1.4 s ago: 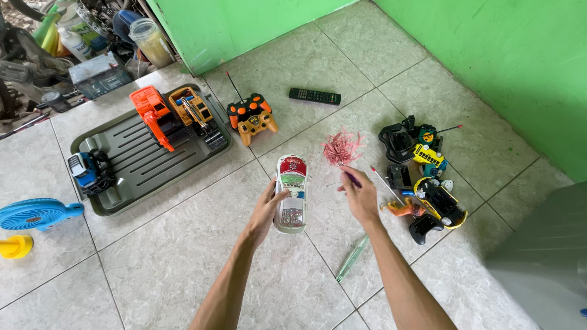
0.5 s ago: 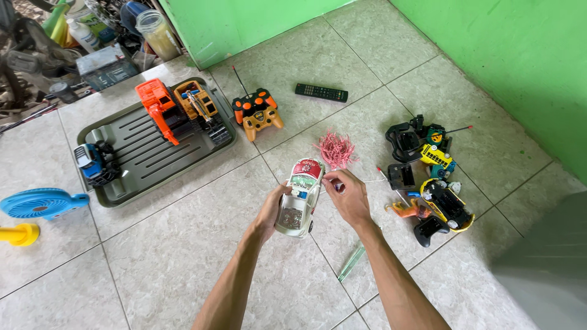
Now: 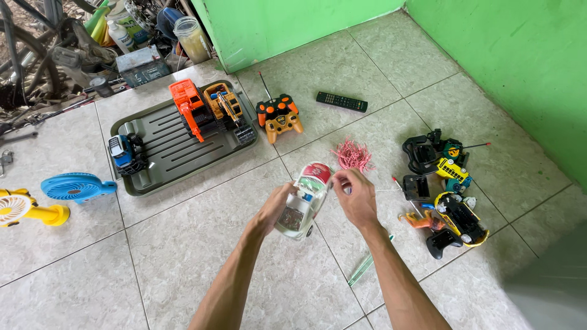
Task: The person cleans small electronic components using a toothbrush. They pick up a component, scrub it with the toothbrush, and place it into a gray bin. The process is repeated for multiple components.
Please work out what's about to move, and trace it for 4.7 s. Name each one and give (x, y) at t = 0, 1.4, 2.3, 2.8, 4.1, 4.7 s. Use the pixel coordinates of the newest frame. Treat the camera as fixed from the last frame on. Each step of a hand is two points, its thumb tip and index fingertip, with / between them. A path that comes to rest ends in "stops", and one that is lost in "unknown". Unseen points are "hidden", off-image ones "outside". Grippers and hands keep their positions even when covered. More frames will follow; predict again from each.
white and red toy police car: (304, 201) (292, 164) (186, 182) (180, 138) (176, 122) (174, 116)
left hand: (295, 189)/(304, 193) (243, 167)/(245, 151) (164, 177)/(161, 165) (175, 179)/(164, 160) (191, 168)/(170, 146) (190, 164)/(168, 141)
right hand: (334, 179)/(335, 176) (329, 163)/(322, 158) (197, 200)/(200, 190) (189, 150)/(192, 146) (187, 147)/(196, 150) (183, 140)/(198, 149)

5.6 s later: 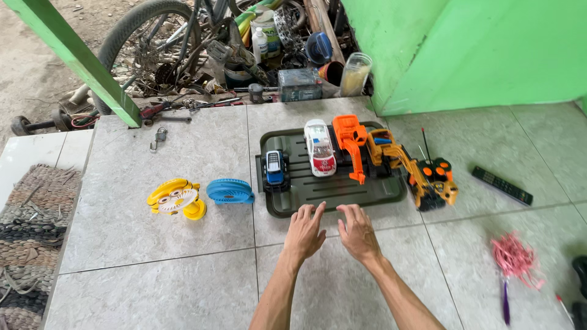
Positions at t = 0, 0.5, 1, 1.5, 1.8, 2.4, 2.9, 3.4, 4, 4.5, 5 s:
left hand: (323, 233)/(322, 202) (354, 244)/(356, 215) (406, 266)/(413, 241) (450, 312)/(462, 287) outside/(479, 317) outside/(489, 326) outside outside outside outside outside
right hand: (340, 222)/(340, 208) (382, 247)/(383, 232) (453, 286)/(457, 270) outside outside outside outside outside outside outside outside

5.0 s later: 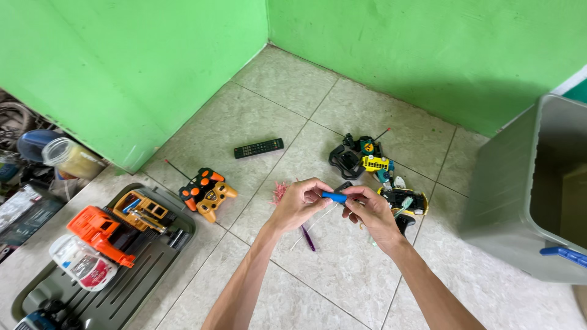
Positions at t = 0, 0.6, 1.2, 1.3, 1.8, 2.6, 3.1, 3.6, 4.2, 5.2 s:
light green toothbrush: (404, 205) (404, 205) (404, 205) (404, 205) (404, 205) (404, 205) (404, 205) (404, 205) (391, 223) (402, 203)
small blue battery with wire: (334, 197) (333, 201) (409, 221) (424, 225) (535, 218) hidden hidden hidden hidden hidden
small teal and white toy part: (383, 175) (383, 175) (383, 175) (383, 175) (383, 175) (383, 175) (383, 175) (383, 175) (383, 175) (374, 198)
left hand: (330, 202)/(330, 195) (325, 205)/(328, 199) (397, 216)/(402, 214) (413, 223)/(418, 220) (523, 216)/(526, 209) (514, 238)/(536, 219) (432, 231)/(455, 200) (349, 226)/(355, 196) (366, 198)/(381, 179) (368, 205)/(366, 197)
right hand: (348, 201)/(343, 195) (349, 202)/(349, 186) (432, 226)/(426, 226) (449, 233)/(442, 230) (575, 235)/(567, 228) (574, 235)/(566, 233) (519, 238)/(520, 227) (415, 233)/(420, 224) (394, 214)/(399, 221) (398, 205)/(402, 210)

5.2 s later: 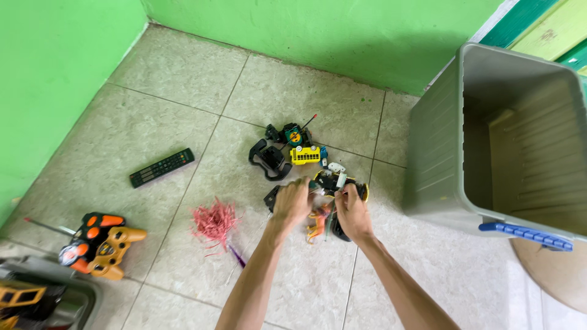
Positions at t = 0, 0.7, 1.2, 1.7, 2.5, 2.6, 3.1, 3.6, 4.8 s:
light green toothbrush: (338, 194) (343, 238) (344, 253) (353, 241) (347, 246) (341, 265) (366, 251) (367, 261) (372, 258)
small teal and white toy part: (312, 186) (327, 226) (335, 223) (337, 231) (336, 231) (334, 227) (344, 235) (349, 234) (354, 239)
left hand: (307, 194)/(304, 185) (323, 219)/(332, 217) (323, 219)/(334, 224) (329, 225)/(338, 221) (326, 224)/(335, 220) (323, 221)/(334, 224) (343, 251)/(344, 221) (351, 246)/(348, 218) (348, 248)/(351, 222)
right hand: (337, 191)/(343, 195) (346, 255)/(341, 250) (352, 262)/(344, 259) (357, 258)/(348, 253) (355, 265)/(345, 262) (351, 269)/(341, 263) (364, 266)/(356, 265) (375, 272)/(366, 269) (380, 280)/(372, 279)

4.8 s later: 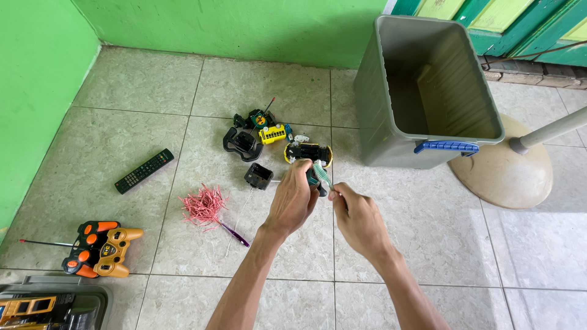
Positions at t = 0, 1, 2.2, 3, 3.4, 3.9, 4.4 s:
light green toothbrush: (330, 187) (347, 185) (378, 195) (369, 221) (369, 212) (361, 210) (338, 209)
small teal and white toy part: (314, 176) (328, 182) (354, 190) (362, 191) (363, 191) (355, 187) (331, 185)
left hand: (312, 188)/(307, 162) (327, 196)/(325, 164) (355, 191)/(361, 185) (350, 179)/(368, 181) (353, 182)/(367, 181) (345, 177)/(358, 175) (320, 177)/(332, 172)
right hand: (339, 201)/(334, 205) (350, 200)/(342, 202) (380, 202)/(377, 202) (370, 224)/(366, 228) (371, 217)/(365, 222) (363, 213)/(357, 218) (338, 215)/(333, 218)

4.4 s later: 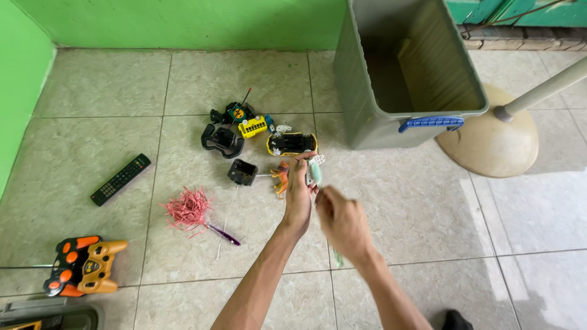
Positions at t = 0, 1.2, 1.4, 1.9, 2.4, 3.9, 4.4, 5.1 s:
light green toothbrush: (322, 194) (322, 183) (318, 175) (301, 186) (281, 211) (249, 248) (243, 242) (244, 239)
small teal and white toy part: (314, 171) (286, 146) (282, 148) (257, 154) (229, 177) (191, 205) stops
left hand: (301, 163)/(313, 157) (276, 150)/(287, 147) (274, 151)/(283, 147) (253, 157)/(256, 148) (226, 180)/(231, 170) (184, 212)/(192, 196) stops
right hand: (322, 200)/(318, 204) (312, 171)/(308, 175) (310, 168)/(310, 177) (293, 177)/(288, 182) (273, 206)/(273, 212) (233, 244)/(235, 240) (230, 239)/(233, 246) (234, 236)/(235, 240)

